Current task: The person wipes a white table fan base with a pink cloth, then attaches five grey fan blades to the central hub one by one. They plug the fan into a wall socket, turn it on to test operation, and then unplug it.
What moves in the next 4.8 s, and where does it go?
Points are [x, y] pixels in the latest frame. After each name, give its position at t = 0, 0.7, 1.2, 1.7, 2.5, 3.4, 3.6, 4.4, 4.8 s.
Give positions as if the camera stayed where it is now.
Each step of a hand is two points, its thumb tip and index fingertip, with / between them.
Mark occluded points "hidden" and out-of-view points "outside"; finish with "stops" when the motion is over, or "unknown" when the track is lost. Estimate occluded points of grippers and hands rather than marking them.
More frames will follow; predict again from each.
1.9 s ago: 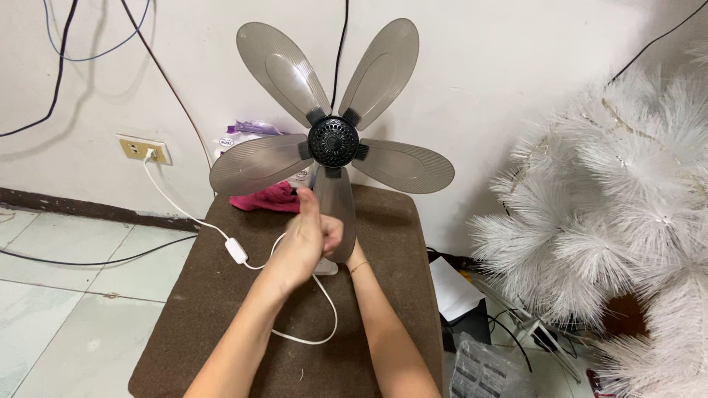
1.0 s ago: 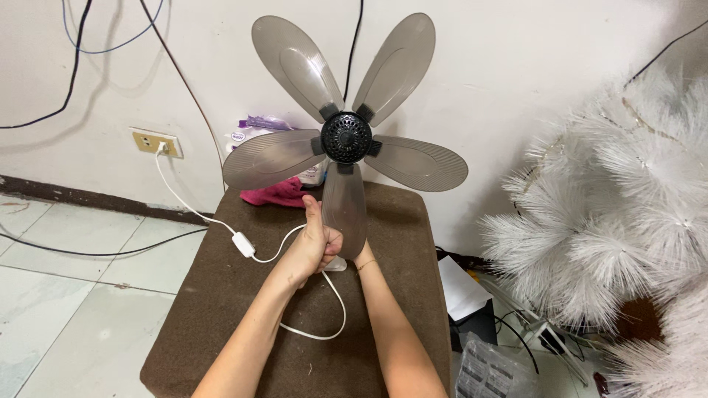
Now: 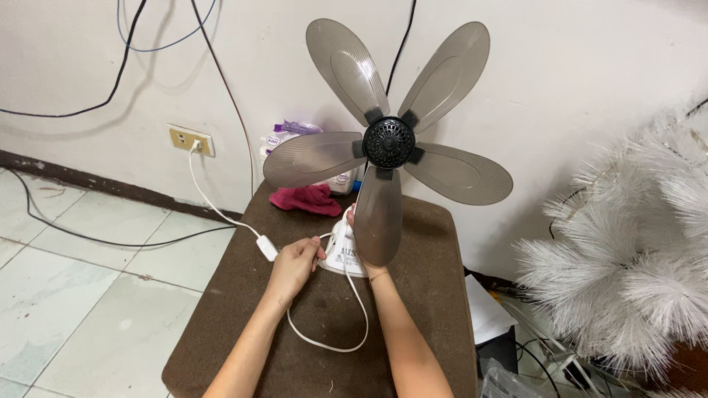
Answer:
table fan with grey blades: [388, 144] [395, 118] [390, 116] [385, 152] [391, 133] stops
white power cord with plug and switch: [267, 248] [267, 241] [264, 239] [264, 239] [264, 239] [264, 239] [264, 239] [264, 238] [234, 243]
left hand: [317, 242]/[323, 259] [356, 258]/[349, 228] [349, 249]/[350, 225] [345, 245]/[352, 221] [344, 247]/[350, 227] [341, 249]/[346, 231] [338, 251]/[341, 234] [254, 251]/[258, 237] [217, 246]/[222, 239]
right hand: [348, 213]/[355, 204] [365, 192]/[365, 180] [362, 194]/[364, 174] [365, 190]/[370, 176] [368, 186]/[363, 185] [376, 190]/[395, 182] [375, 225]/[396, 220] [255, 249]/[263, 232] [226, 251]/[229, 229]

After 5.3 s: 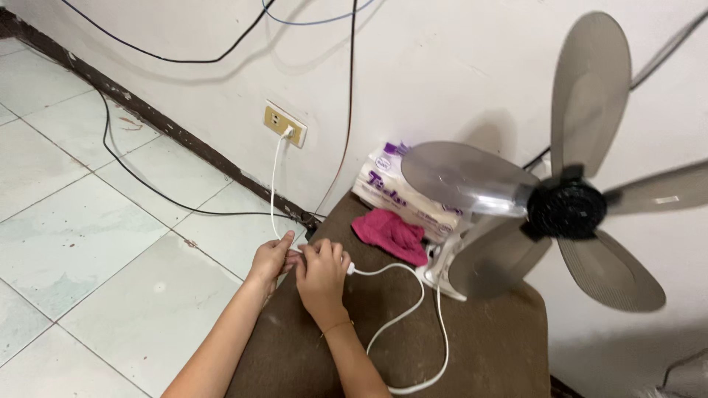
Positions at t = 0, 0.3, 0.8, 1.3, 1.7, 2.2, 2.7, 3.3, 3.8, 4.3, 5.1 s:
white power cord with plug and switch: [297, 251] [294, 258] [287, 256] [279, 258] [273, 258] [260, 279] [257, 290] [298, 310] [419, 292] [447, 334] [457, 344]
left hand: [290, 233]/[295, 245] [286, 221]/[292, 225] [279, 172]/[289, 181] [285, 156]/[293, 164] [283, 155]/[293, 161] [266, 189]/[273, 195] [257, 197]/[266, 205] [290, 208]/[299, 224] [392, 283]/[399, 276] [422, 318]/[432, 311] outside/[445, 380]
right hand: [298, 259]/[301, 248] [299, 257]/[299, 254] [304, 269]/[302, 264] [302, 290]/[295, 278] [299, 291]/[293, 280] [298, 280]/[293, 274] [298, 270]/[294, 268] [347, 279]/[339, 269] [436, 320]/[428, 304] [473, 363]/[468, 348] outside/[431, 395]

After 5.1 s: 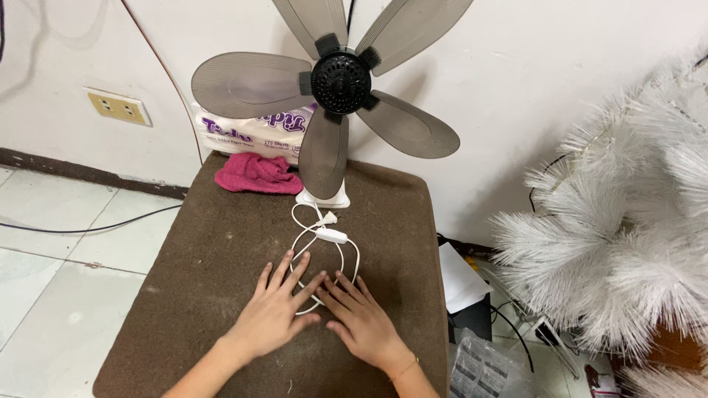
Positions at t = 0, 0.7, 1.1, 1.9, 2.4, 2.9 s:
left hand: [320, 316]/[327, 270] [307, 262]/[321, 233] [294, 281]/[264, 239] [300, 356]/[285, 292] [291, 361]/[275, 299] outside
right hand: [327, 323]/[320, 286] [330, 266]/[316, 245] [339, 300]/[366, 268] [310, 349]/[351, 294] [309, 361]/[348, 308] outside

